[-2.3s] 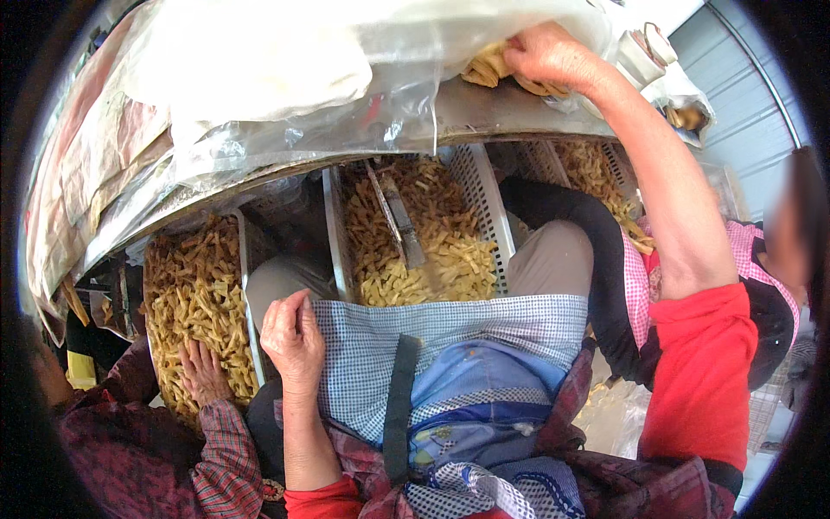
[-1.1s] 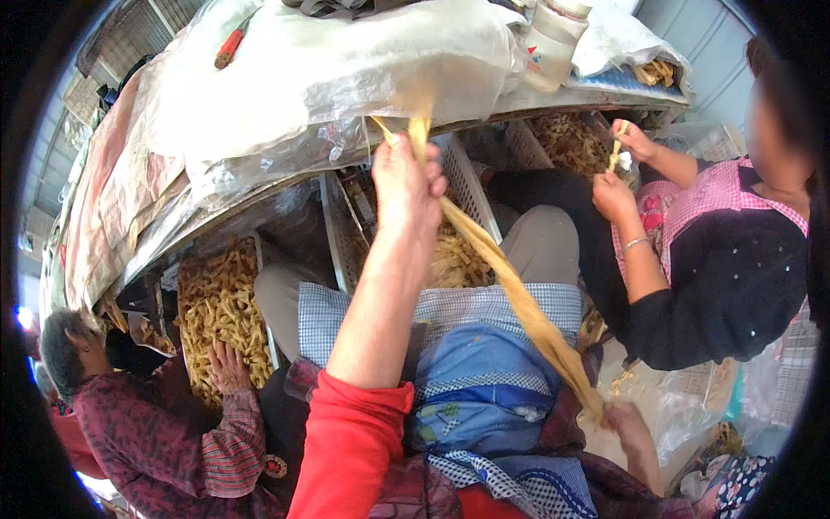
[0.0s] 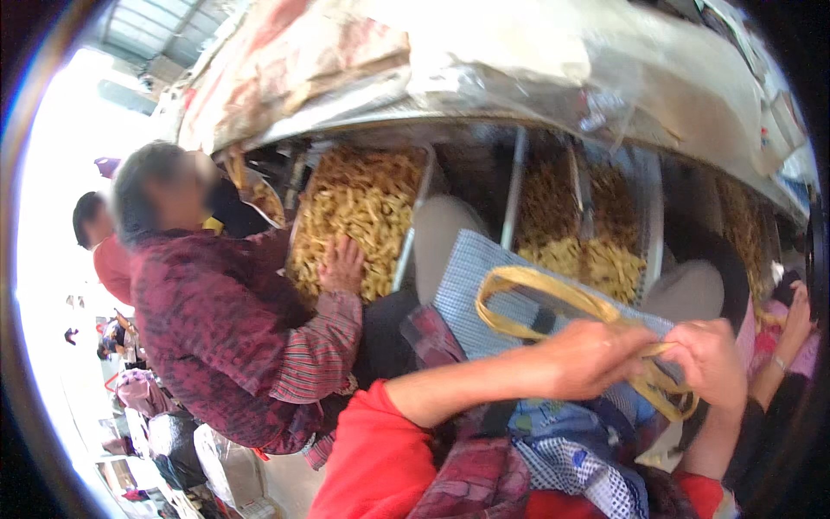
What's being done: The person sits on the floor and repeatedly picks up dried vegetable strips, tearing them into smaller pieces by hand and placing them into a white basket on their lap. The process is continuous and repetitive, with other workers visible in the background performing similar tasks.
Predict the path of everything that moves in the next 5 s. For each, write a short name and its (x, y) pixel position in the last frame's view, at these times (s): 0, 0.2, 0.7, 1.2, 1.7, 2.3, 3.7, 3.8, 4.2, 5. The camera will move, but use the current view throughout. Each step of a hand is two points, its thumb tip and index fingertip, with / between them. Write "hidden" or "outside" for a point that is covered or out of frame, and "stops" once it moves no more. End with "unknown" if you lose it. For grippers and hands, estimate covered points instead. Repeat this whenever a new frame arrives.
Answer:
long yellow dried strip: (584, 301) (605, 281) (588, 296) (597, 341) (593, 324) (609, 330) (626, 368) (597, 353) (605, 292) (559, 290)
left hand: (631, 367)/(645, 337) (603, 349)/(612, 335) (597, 292)/(604, 303) (609, 339)/(609, 326) (595, 328)/(603, 296) (593, 342)/(591, 332) (604, 339)/(607, 332) (590, 324)/(601, 325) (602, 299)/(583, 320) (533, 213)/(530, 229)
right hand: (661, 355)/(666, 349) (656, 381)/(629, 377) (601, 346)/(598, 325) (608, 353)/(602, 360) (592, 347)/(610, 326) (613, 327)/(613, 309) (625, 419)/(618, 349) (602, 369)/(612, 312) (619, 301)/(621, 291) (606, 192)/(607, 186)

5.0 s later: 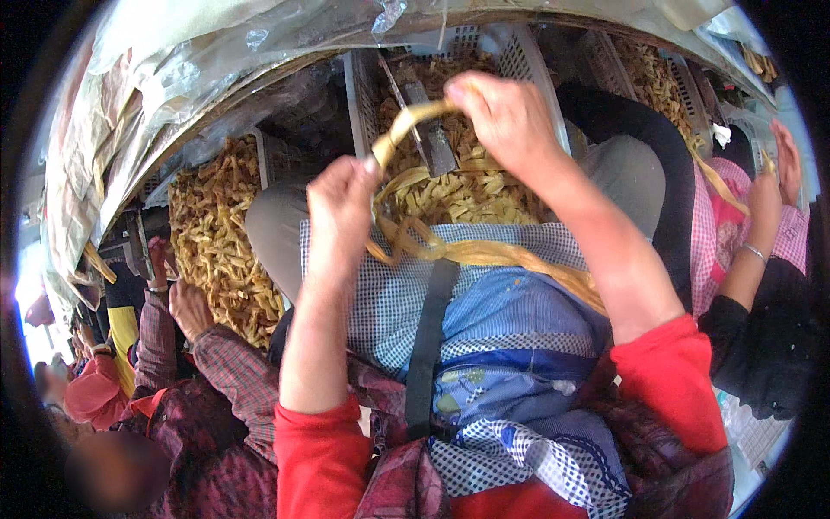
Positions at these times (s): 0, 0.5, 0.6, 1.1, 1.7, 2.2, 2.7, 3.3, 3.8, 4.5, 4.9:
long yellow dried strip: (434, 247) (525, 287) (496, 279) (486, 236) (488, 249) (454, 266) (516, 312) (453, 230) (495, 250) (417, 244) (406, 256)
left hand: (364, 169)/(372, 187) (500, 323)/(477, 326) (438, 248)/(429, 266) (473, 268)/(457, 241) (466, 268)/(465, 277) (397, 224)/(411, 240) (482, 256)/(460, 259) (462, 271)/(452, 254) (499, 286)/(477, 243) (333, 140)/(349, 148) (467, 288)/(457, 285)
right hand: (448, 100)/(451, 91) (547, 222)/(568, 190) (556, 295)/(556, 249) (455, 275)/(462, 214) (590, 143)/(565, 177) (468, 147)/(474, 90) (561, 349)/(536, 296) (467, 278)/(477, 261) (557, 217)/(541, 249) (422, 51)/(426, 64) (453, 321)/(454, 235)

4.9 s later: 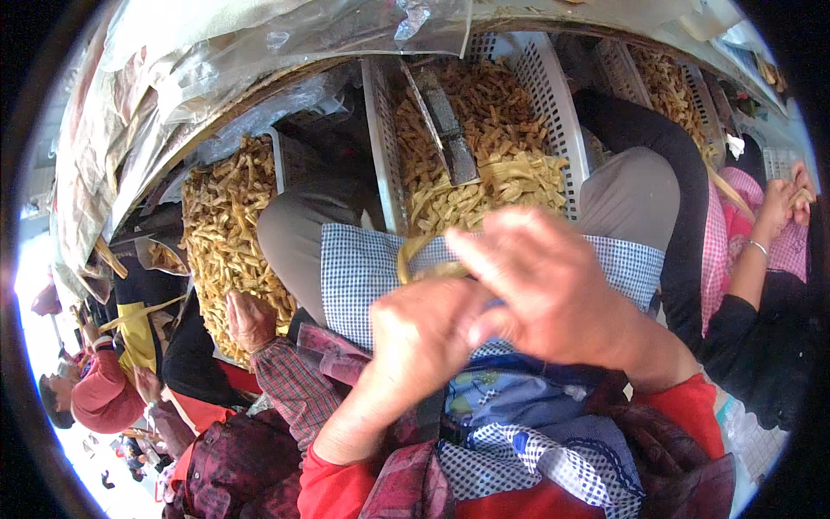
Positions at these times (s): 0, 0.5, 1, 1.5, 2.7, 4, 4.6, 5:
long yellow dried strip: (428, 263) (567, 356) (505, 234) (499, 244) (456, 263) (544, 225) (380, 69) (419, 206)
left hand: (487, 297)/(476, 293) (534, 313)/(542, 310) (540, 317)/(488, 238) (496, 272)/(474, 269) (449, 261)/(449, 266) (532, 231)/(522, 277) (365, 103)/(381, 116) (545, 257)/(526, 255)
right hand: (473, 329)/(477, 245) (563, 452)/(496, 358) (480, 279)/(496, 182) (494, 284)/(498, 257) (525, 159)/(520, 98) (609, 103)/(581, 119) (448, 13)/(445, 29) (535, 247)/(514, 147)

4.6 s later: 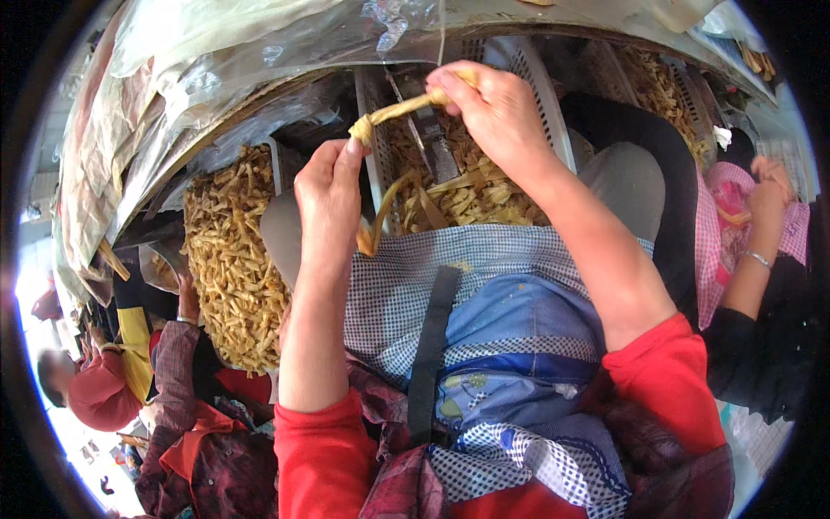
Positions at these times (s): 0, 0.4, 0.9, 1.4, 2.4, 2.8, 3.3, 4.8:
long yellow dried strip: (379, 119) (395, 244) (499, 337) (473, 329) (487, 317) (460, 277) (398, 259) (474, 302)
left hand: (363, 148)/(374, 157) (486, 289)/(473, 285) (474, 315)/(463, 309) (468, 310)/(475, 306) (497, 319)/(483, 302) (447, 283)/(430, 279) (393, 247)/(402, 258) (454, 303)/(452, 310)
right hand: (445, 81)/(440, 88) (472, 293)/(471, 215) (541, 428)/(489, 383) (435, 360)/(445, 311) (516, 318)/(502, 324) (519, 253)/(492, 264) (463, 219)/(486, 172) (526, 286)/(511, 284)

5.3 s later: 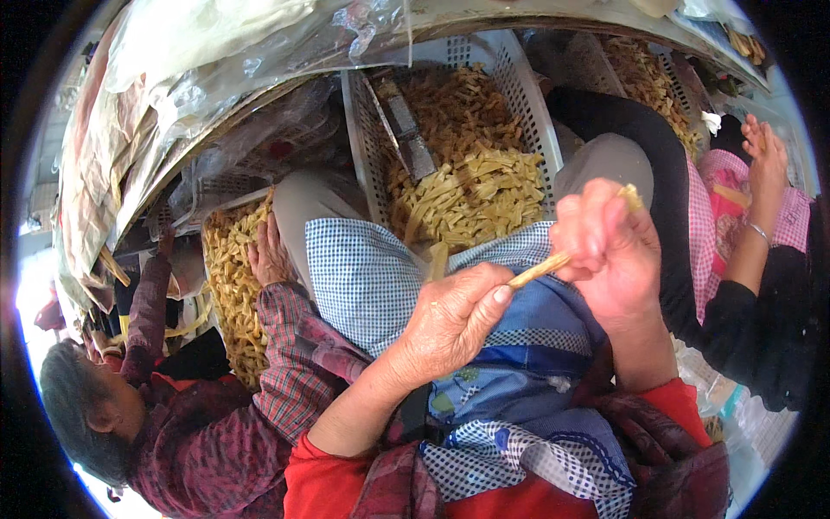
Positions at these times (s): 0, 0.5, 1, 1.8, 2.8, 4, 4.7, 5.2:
long yellow dried strip: (534, 271) (387, 128) (512, 285) (400, 310) (535, 304) (472, 259) (417, 234) (569, 333)
left hand: (507, 286)/(507, 280) (370, 146)/(379, 164) (523, 317)/(485, 302) (458, 248)/(477, 237) (524, 292)/(522, 296) (457, 268)/(458, 260) (475, 294)/(461, 298) (539, 300)/(543, 300)
right hand: (617, 203)/(587, 253) (413, 85)/(420, 87) (508, 258)/(511, 215) (448, 303)/(438, 219) (535, 397)/(490, 313) (583, 174)/(538, 195) (465, 309)/(459, 244) (604, 444)/(531, 361)

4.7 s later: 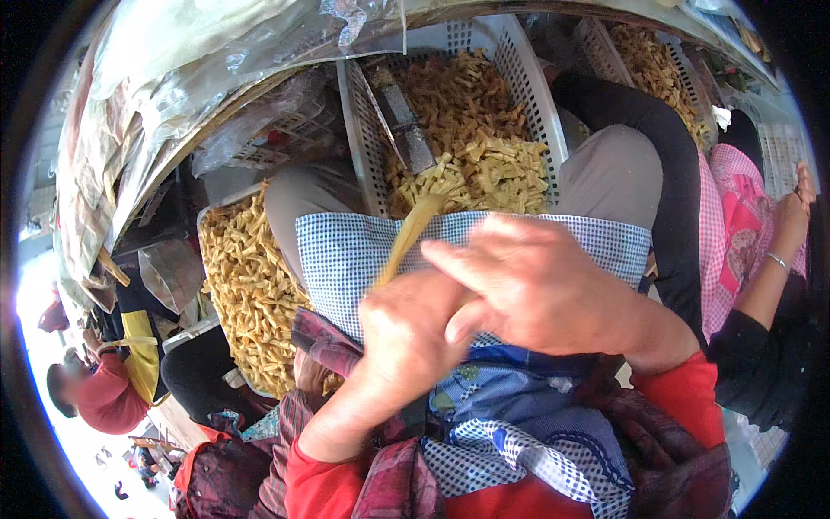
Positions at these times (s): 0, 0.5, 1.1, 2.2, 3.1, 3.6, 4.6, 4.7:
long yellow dried strip: (410, 236) (568, 342) (487, 219) (409, 242) (476, 228) (507, 240) (338, 271) (354, 262)
left hand: (471, 296)/(457, 300) (538, 305)/(542, 303) (454, 243)/(469, 273) (476, 287)/(465, 284) (487, 262)/(465, 242) (444, 257)/(444, 278) (473, 283)/(463, 282) (463, 278)/(451, 272)
right hand: (460, 315)/(453, 247) (598, 458)/(526, 374) (509, 253)/(502, 224) (461, 293)/(456, 221) (464, 261)/(472, 223) (664, 158)/(616, 191) (449, 283)/(430, 237) (464, 300)/(440, 263)

